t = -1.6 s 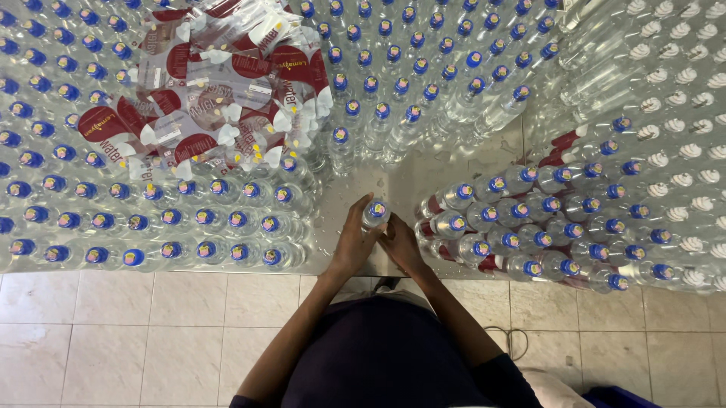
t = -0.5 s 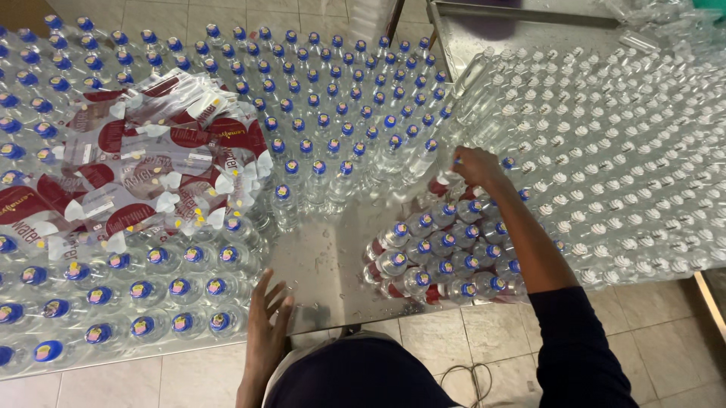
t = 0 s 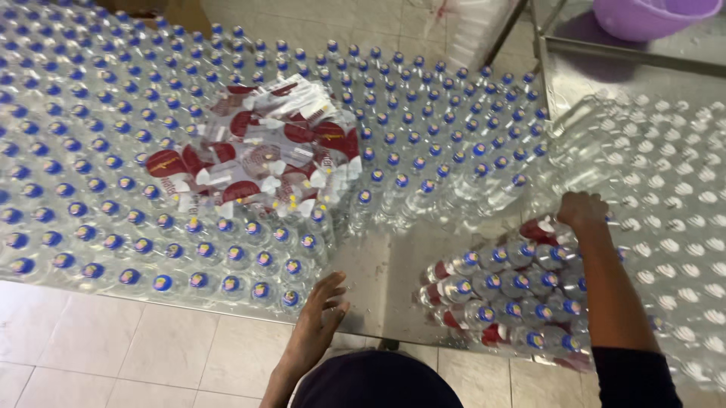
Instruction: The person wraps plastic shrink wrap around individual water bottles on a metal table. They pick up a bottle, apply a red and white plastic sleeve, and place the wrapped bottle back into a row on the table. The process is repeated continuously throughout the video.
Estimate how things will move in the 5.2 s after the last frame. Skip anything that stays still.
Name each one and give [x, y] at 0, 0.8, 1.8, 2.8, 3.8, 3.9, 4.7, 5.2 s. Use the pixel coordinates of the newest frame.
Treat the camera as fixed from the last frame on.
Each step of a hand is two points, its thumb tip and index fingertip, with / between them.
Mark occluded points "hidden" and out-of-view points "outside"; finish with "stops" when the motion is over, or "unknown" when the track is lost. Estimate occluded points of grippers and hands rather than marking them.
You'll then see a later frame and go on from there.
blue-capped water bottle: [360, 213] [366, 243] [386, 282] [400, 273] stops
red and white plastic sleeve: hidden [258, 192] [349, 238] [411, 243] [396, 266] [400, 272] [393, 282] [396, 281]
left hand: [345, 305]/[344, 276] [254, 226]/[269, 196] [366, 267]/[353, 252] [380, 259]/[385, 252] [394, 284]/[387, 257] [393, 285]/[388, 250] [401, 289]/[385, 263] [410, 285]/[393, 250]
right hand: [560, 215]/[569, 205] [371, 237]/[377, 225] [373, 256]/[372, 237] [426, 265]/[421, 252] [400, 285]/[414, 262] [399, 283]/[418, 260] [392, 290]/[403, 271] [407, 290]/[414, 266]

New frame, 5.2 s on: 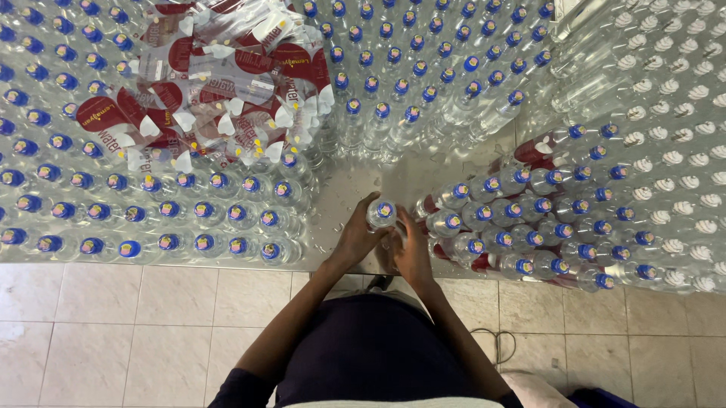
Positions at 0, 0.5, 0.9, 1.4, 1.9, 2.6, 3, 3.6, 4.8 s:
blue-capped water bottle: [381, 219] [381, 220] [382, 218] [387, 210] [512, 150] [530, 164] stops
blue-capped water bottle: [375, 130] [375, 130] [375, 130] [375, 130] [375, 130] [375, 130] [374, 135] [366, 211] [378, 200]
red and white plastic sleeve: [381, 224] [380, 227] [381, 225] [386, 214] [504, 156] hidden hidden hidden hidden
red and white plastic sleeve: hidden hidden hidden hidden hidden hidden [202, 136] [225, 146] [327, 171]
left hand: [396, 227]/[376, 192] [391, 229]/[383, 195] [394, 229]/[385, 196] [398, 228]/[386, 189] [344, 250]/[315, 213] [213, 200]/[212, 175] [218, 161]/[225, 156] [178, 129]/[179, 129] [314, 196]/[304, 180]
right hand: [393, 232]/[400, 206] [378, 220]/[378, 204] [377, 219]/[378, 206] [388, 208]/[386, 193] [525, 140]/[524, 126] [438, 137]/[438, 118] [380, 124]/[388, 106] [363, 201]/[372, 185] [360, 194]/[391, 173]

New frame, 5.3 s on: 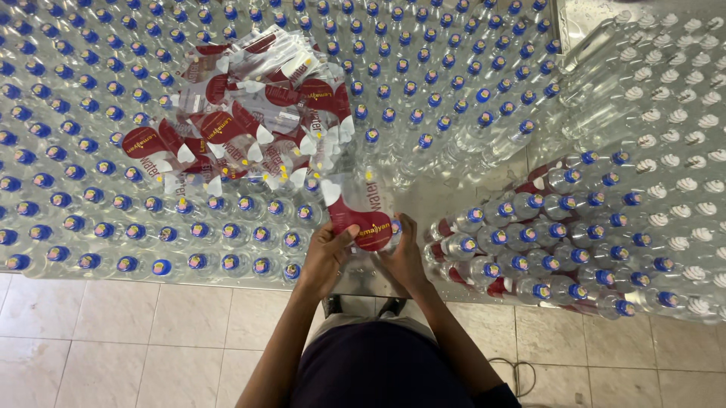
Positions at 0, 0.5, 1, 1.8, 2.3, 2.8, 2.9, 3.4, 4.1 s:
red and white plastic sleeve: [358, 211] [375, 218] [387, 226] [401, 216] [394, 230] [393, 244] stops
left hand: [359, 226]/[359, 217] [371, 228]/[358, 215] [386, 233]/[374, 216] [374, 235]/[379, 222] [380, 249]/[377, 217] [379, 251]/[375, 222] [381, 253]/[377, 223] [408, 246]/[387, 212] [400, 241]/[392, 218]
right hand: [371, 246]/[397, 212] [420, 253]/[419, 227] [400, 232]/[413, 207] [421, 233]/[412, 216] [391, 247]/[402, 221] [382, 250]/[401, 225] [381, 249]/[398, 225] [372, 249]/[390, 226] [376, 250]/[388, 233]

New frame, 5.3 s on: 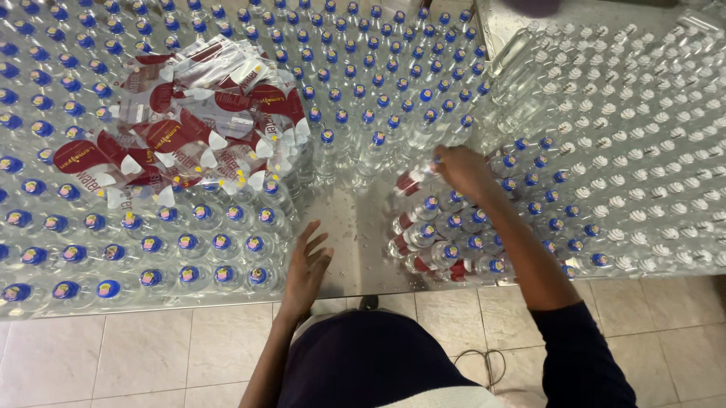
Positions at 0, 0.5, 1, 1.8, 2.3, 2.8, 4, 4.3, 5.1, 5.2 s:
blue-capped water bottle: [419, 176] [466, 175] stops
blue-capped water bottle: [371, 159] [371, 159] [355, 174] [337, 224] [346, 219] [346, 219] [349, 214] [350, 207] [349, 214] [350, 214]
red and white plastic sleeve: [411, 181] [457, 180] stops
red and white plastic sleeve: hidden hidden [177, 175] [222, 170] [322, 195] [352, 194] [353, 199] [351, 205] [349, 222] [350, 222]
left hand: [332, 250]/[316, 221] [266, 249]/[260, 223] [191, 205]/[186, 180] [215, 163]/[213, 163] [335, 210]/[285, 178] [353, 197]/[334, 188] [335, 209]/[333, 195] [334, 227]/[328, 200] [357, 221]/[342, 194] [357, 221]/[343, 194]
right hand: [435, 169]/[435, 163] [482, 168]/[476, 161] [353, 157]/[361, 147] [323, 220]/[332, 193] [340, 216]/[355, 184] [360, 200]/[380, 170] [373, 204]/[359, 184] [360, 214]/[357, 187] [345, 232]/[349, 218] [344, 235]/[350, 219]

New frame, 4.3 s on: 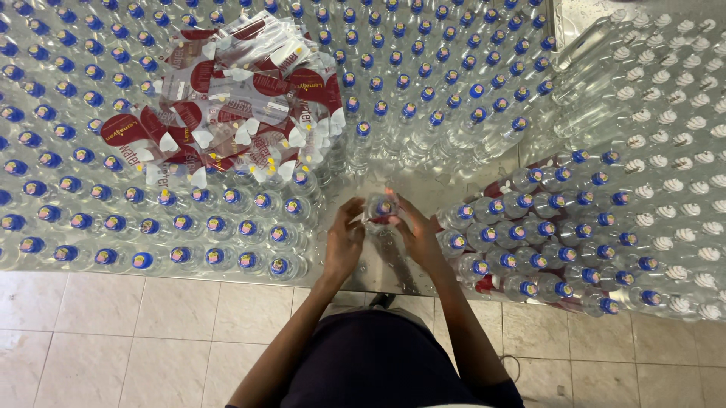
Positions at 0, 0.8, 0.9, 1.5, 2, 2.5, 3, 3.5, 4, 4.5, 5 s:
blue-capped water bottle: [381, 214] [379, 218] [380, 218] [382, 218] [387, 213] [483, 188] [469, 185] stops
blue-capped water bottle: [458, 136] [458, 136] [458, 136] [458, 136] [458, 136] [458, 136] [460, 138] [421, 177] [379, 246] [380, 245] [383, 255]
red and white plastic sleeve: [382, 210] [378, 223] [379, 223] [381, 223] [381, 220] [473, 192] [459, 190] stops
red and white plastic sleeve: hidden hidden hidden hidden hidden hidden hidden hidden [236, 133] [255, 126] [312, 164]
left hand: [362, 227]/[360, 199] [387, 224]/[374, 193] [387, 223]/[376, 193] [390, 222]/[377, 196] [368, 242]/[347, 202] [285, 262]/[273, 230] [227, 240]/[229, 220] [289, 245]/[295, 231] [235, 137]/[242, 113] [239, 103]/[234, 106] [300, 180]/[287, 159]
right hand: [391, 218]/[391, 189] [373, 229]/[379, 215] [371, 233]/[380, 216] [378, 229]/[385, 209] [391, 201]/[396, 193] [495, 183]/[502, 177] [463, 126]/[477, 100] [429, 165]/[437, 152] [389, 248]/[388, 232] [381, 243]/[386, 227] [363, 203]/[371, 181]

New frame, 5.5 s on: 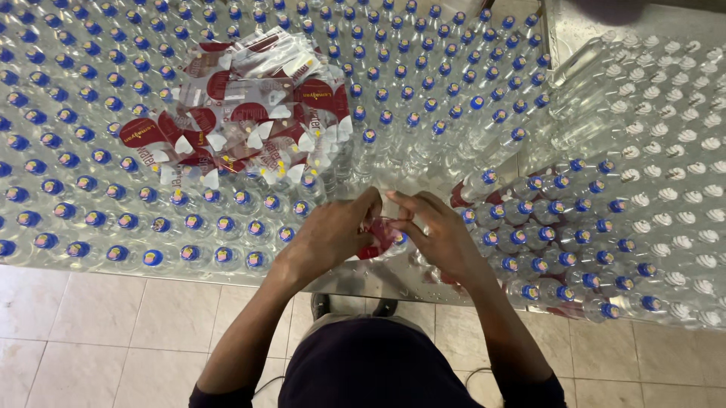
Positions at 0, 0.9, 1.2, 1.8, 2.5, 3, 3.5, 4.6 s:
blue-capped water bottle: [392, 248] [392, 248] [392, 248] [398, 245] [399, 247] [397, 247] [398, 245] [404, 221]
red and white plastic sleeve: [379, 230] [395, 242] [398, 242] [407, 216] [403, 242] [394, 245] [398, 250] [402, 227]
left hand: [371, 240]/[371, 217] [396, 226]/[386, 210] [407, 225]/[387, 201] [375, 221]/[382, 220] [394, 264]/[397, 221] [390, 255]/[385, 225] [412, 262]/[402, 223] [418, 239]/[397, 200]
right hand: [394, 224]/[391, 194] [396, 242]/[403, 218] [403, 236]/[408, 225] [421, 209]/[420, 200] [414, 249]/[417, 232] [394, 255]/[412, 238] [386, 254]/[393, 240] [405, 224]/[406, 212]

